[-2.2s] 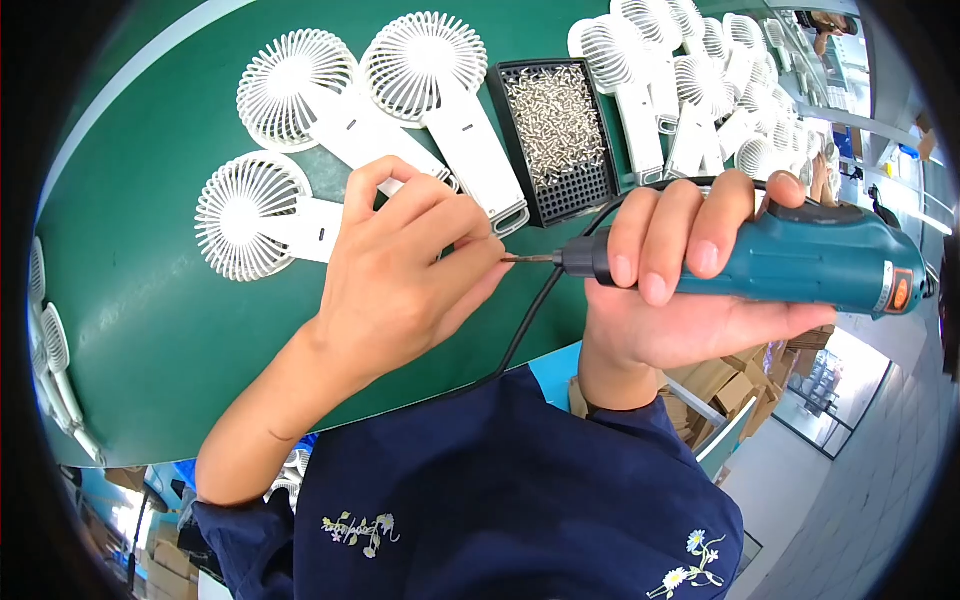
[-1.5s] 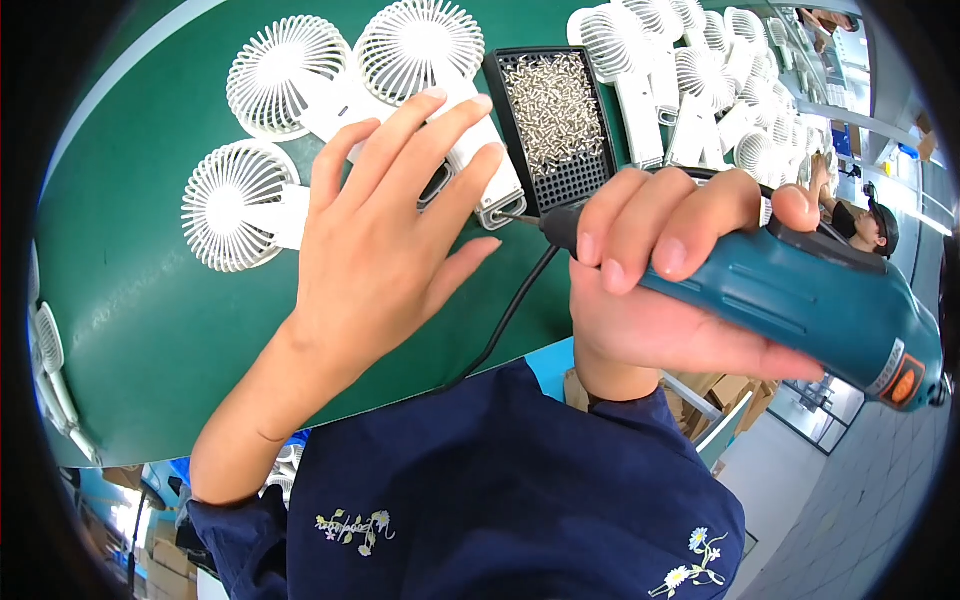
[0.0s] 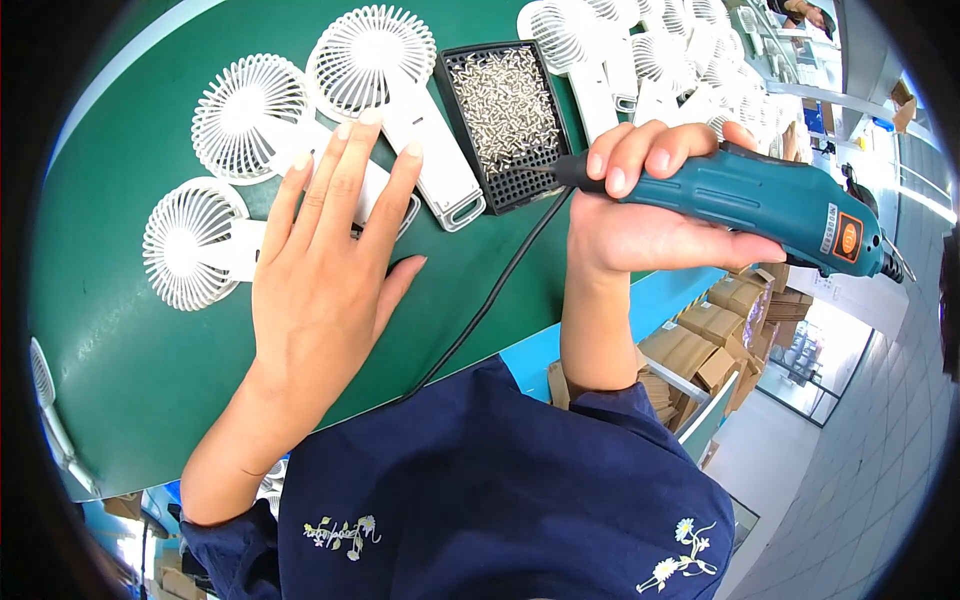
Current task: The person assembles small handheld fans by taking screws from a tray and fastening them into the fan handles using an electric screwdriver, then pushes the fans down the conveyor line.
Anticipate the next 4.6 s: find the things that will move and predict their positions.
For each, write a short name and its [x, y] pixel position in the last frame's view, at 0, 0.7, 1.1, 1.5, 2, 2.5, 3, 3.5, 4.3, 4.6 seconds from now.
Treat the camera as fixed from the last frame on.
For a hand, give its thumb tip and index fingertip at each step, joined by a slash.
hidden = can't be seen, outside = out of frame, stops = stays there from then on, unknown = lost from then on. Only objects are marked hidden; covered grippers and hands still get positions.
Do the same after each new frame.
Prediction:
teal electric screwdriver: [735, 202] [725, 268] [722, 265] [708, 211] [690, 197] [748, 187] [728, 175] [740, 192] [707, 278] [684, 271]
left hand: [382, 258]/[410, 149] [443, 272]/[442, 251] [433, 282]/[438, 237] [382, 226]/[377, 164] [385, 225]/[380, 167] [378, 226]/[383, 179] [377, 225]/[387, 200] [380, 229]/[397, 180] [371, 259]/[384, 171] [377, 245]/[379, 182]
right hand: [768, 285]/[747, 119] [822, 334]/[799, 175] [808, 349]/[772, 142] [778, 341]/[739, 41] [764, 322]/[611, 32] [793, 278]/[760, 105] [775, 255]/[716, 93] [775, 286]/[748, 106] [777, 390]/[741, 122] [750, 382]/[655, 106]

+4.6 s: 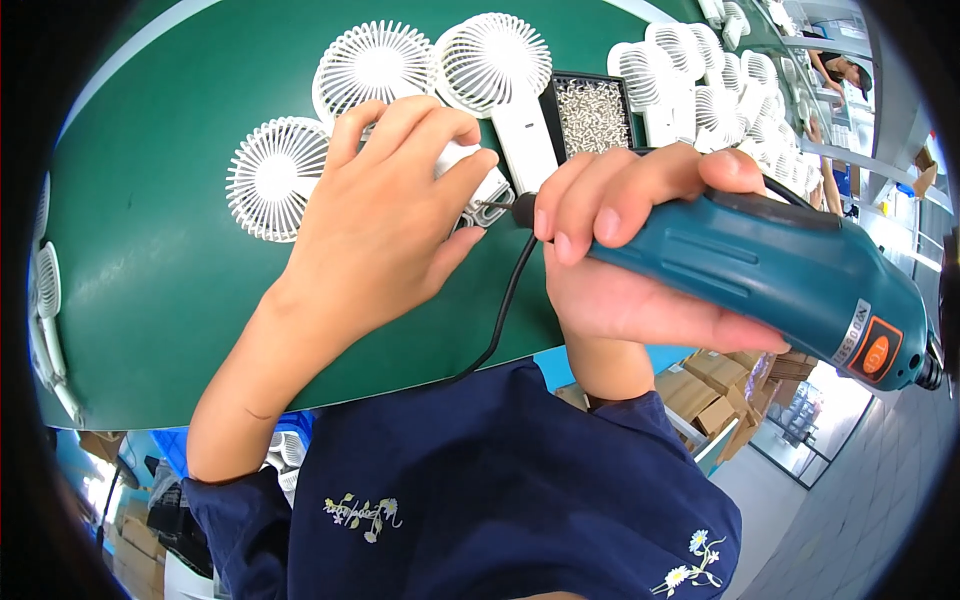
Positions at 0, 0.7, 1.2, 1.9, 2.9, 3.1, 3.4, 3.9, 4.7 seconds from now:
teal electric screwdriver: [742, 267] [719, 292] [769, 246] [783, 264] [753, 278] [746, 281] [736, 261] [748, 256] [754, 263]
white handheld fan: [297, 186] [297, 186] [297, 186] [297, 186] [327, 194] [321, 194] [320, 192] [321, 192] [328, 193]
left hand: [459, 226]/[480, 168] [464, 223]/[475, 175] [448, 223]/[483, 163] [490, 241]/[521, 203] [453, 239]/[459, 221] [452, 241]/[457, 218] [451, 238]/[453, 214] [460, 246]/[465, 217] [468, 275]/[455, 263]
right hand: [777, 373]/[749, 152] [657, 320]/[655, 190] [796, 312]/[778, 192] [818, 340]/[825, 219] [764, 397]/[717, 132] [757, 402]/[708, 121] [753, 380]/[661, 108] [808, 364]/[774, 137] [817, 354]/[741, 143]

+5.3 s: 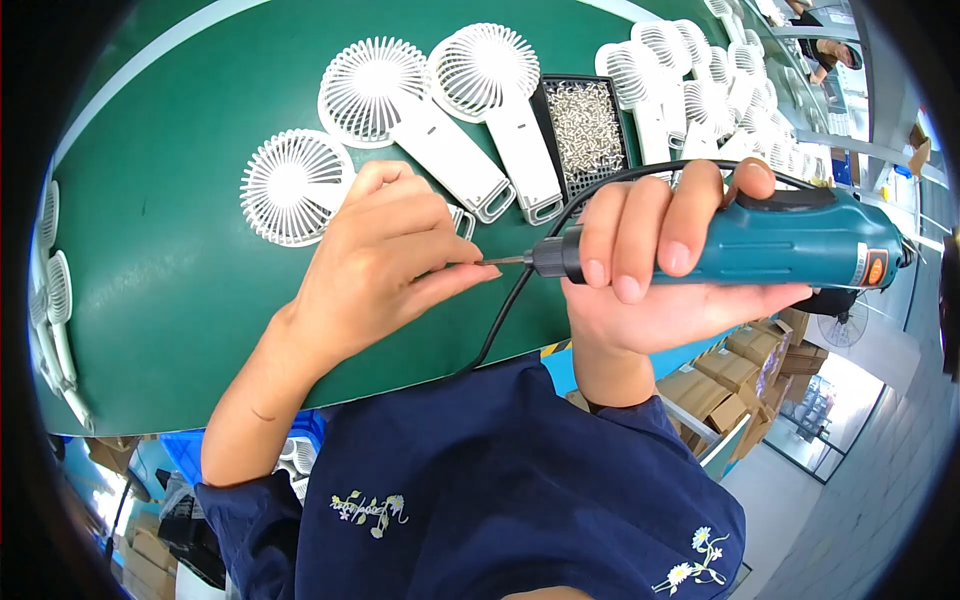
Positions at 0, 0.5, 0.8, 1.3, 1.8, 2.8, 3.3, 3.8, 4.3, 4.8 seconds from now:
teal electric screwdriver: [727, 244] [729, 264] [707, 331] [670, 318] [664, 310] [546, 172] [587, 209] [596, 202] [598, 208] [597, 198]
white handheld fan: [506, 112] [506, 112] [506, 112] [506, 112] [506, 112] [431, 122] outside outside stops
white handheld fan: [418, 127] [418, 127] [418, 127] [418, 127] [418, 127] [345, 72] outside hidden hidden hidden
white handheld fan: [336, 198] [336, 198] [351, 201] [331, 205] [325, 205] [278, 134] hidden hidden hidden hidden
white handheld fan: hidden hidden hidden hidden hidden hidden hidden hidden [94, 266] [100, 289]
left hand: [475, 279]/[462, 255] [471, 288]/[479, 246] [387, 246]/[409, 208] [388, 257]/[411, 209] [392, 250]/[415, 205] [463, 242]/[458, 144] outside [62, 284]/[53, 299] [105, 320]/[83, 316] [106, 321]/[61, 321]
right hand: [813, 298]/[774, 164] [805, 338]/[768, 183] [769, 426]/[738, 244] [773, 398]/[702, 212] [752, 396]/[661, 216] [581, 178]/[490, 180] [621, 211]/[552, 200] [625, 206]/[557, 191] [629, 204]/[564, 191] [627, 197]/[562, 187]

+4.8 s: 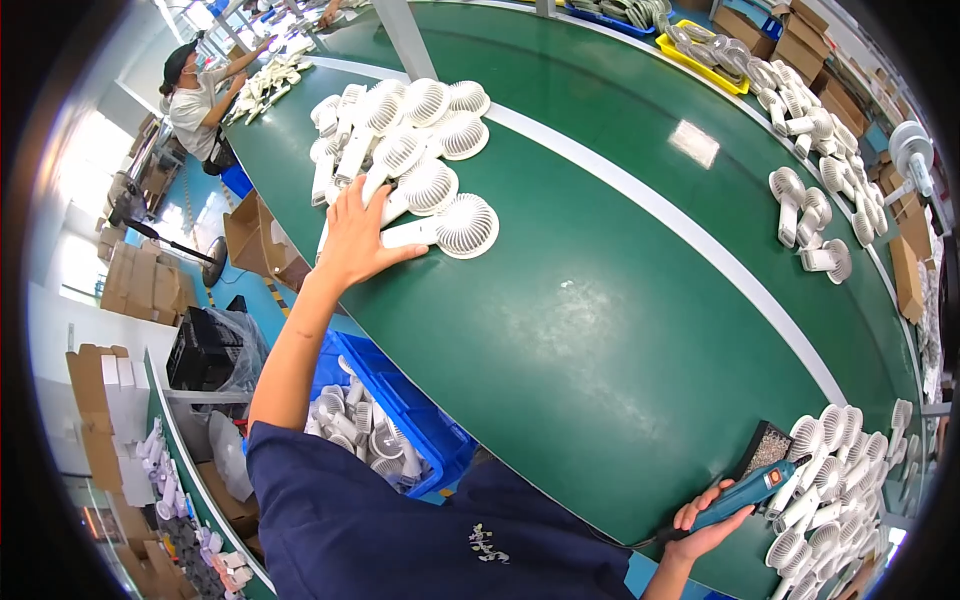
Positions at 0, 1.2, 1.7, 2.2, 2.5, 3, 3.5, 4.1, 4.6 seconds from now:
teal electric screwdriver: [738, 496] [734, 488] [784, 592] [801, 569] [803, 560] [799, 561] [801, 560] [804, 553] [803, 550]
white handheld fan: [439, 229] [504, 275] [701, 402] [737, 430] stops
white handheld fan: [408, 196] [464, 241] [669, 362] [704, 405] stops
white handheld fan: [381, 169] [461, 198] [690, 331] [702, 369] stops
left hand: [420, 248]/[384, 186] [465, 296]/[426, 237] [658, 420]/[640, 346] [655, 481]/[715, 430] [667, 515]/[737, 466] [684, 541]/[733, 504] [682, 538]/[731, 508] [681, 467]/[725, 423] [678, 475]/[724, 437]
right hand: [752, 505]/[727, 479] [741, 502]/[701, 475] outside/[811, 583] outside/[836, 548] [802, 597]/[829, 543] [804, 596]/[827, 546] [800, 598]/[834, 538] outside/[834, 518] outside/[830, 514]

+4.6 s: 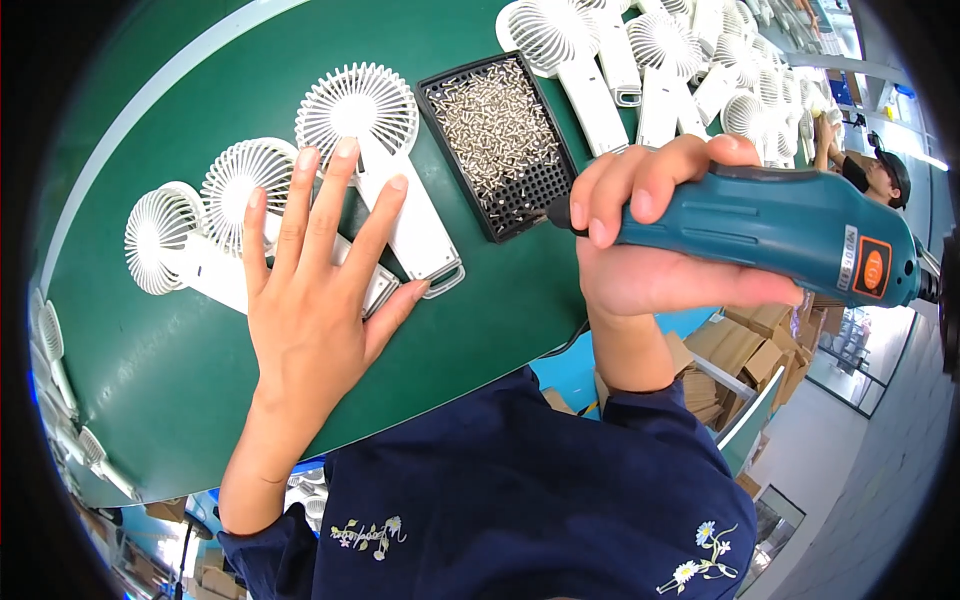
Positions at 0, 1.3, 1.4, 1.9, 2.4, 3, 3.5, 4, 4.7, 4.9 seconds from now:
teal electric screwdriver: [742, 228] [699, 332] [699, 322] [736, 307] [737, 246] [720, 307] [679, 403] [659, 398] [747, 232] [743, 227]
left hand: [405, 280]/[389, 181] [453, 275]/[452, 260] [454, 274]/[452, 258] [451, 272]/[457, 255] [445, 275]/[452, 255] [462, 290]/[457, 273] [438, 282]/[428, 270] [431, 274]/[437, 248] [428, 271]/[449, 242] [432, 270]/[449, 242]
right hand: [789, 337]/[740, 125] [757, 448]/[688, 251] [758, 446]/[689, 247] [799, 409]/[785, 232] [782, 352]/[745, 160] [813, 393]/[775, 206] [729, 508]/[666, 328] [749, 484]/[700, 314] [797, 323]/[763, 150] [789, 322]/[753, 151]

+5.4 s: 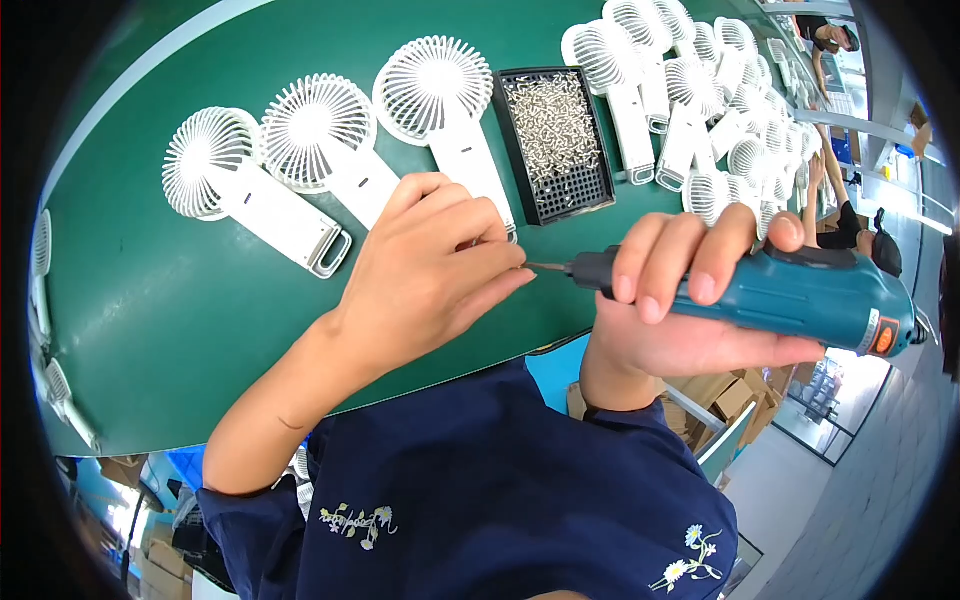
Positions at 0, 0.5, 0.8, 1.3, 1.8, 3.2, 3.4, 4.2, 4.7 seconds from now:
teal electric screwdriver: [750, 289] [738, 288] [705, 327] [681, 311] [691, 283] [743, 285] [736, 280] [655, 327] [635, 337]
left hand: [502, 282]/[513, 256] [465, 277]/[467, 267] [436, 261]/[438, 238] [437, 249]/[441, 228] [433, 246]/[429, 229] [489, 295]/[494, 271] [477, 297]/[477, 279] [409, 276]/[412, 246] [411, 272]/[410, 253]
right hand: [822, 365]/[798, 217] [809, 382]/[763, 187] [754, 414]/[695, 172] [647, 345]/[627, 159] [710, 380]/[636, 177] [827, 348]/[794, 209] [818, 343]/[771, 198] [718, 441]/[575, 189] [699, 456]/[526, 227]

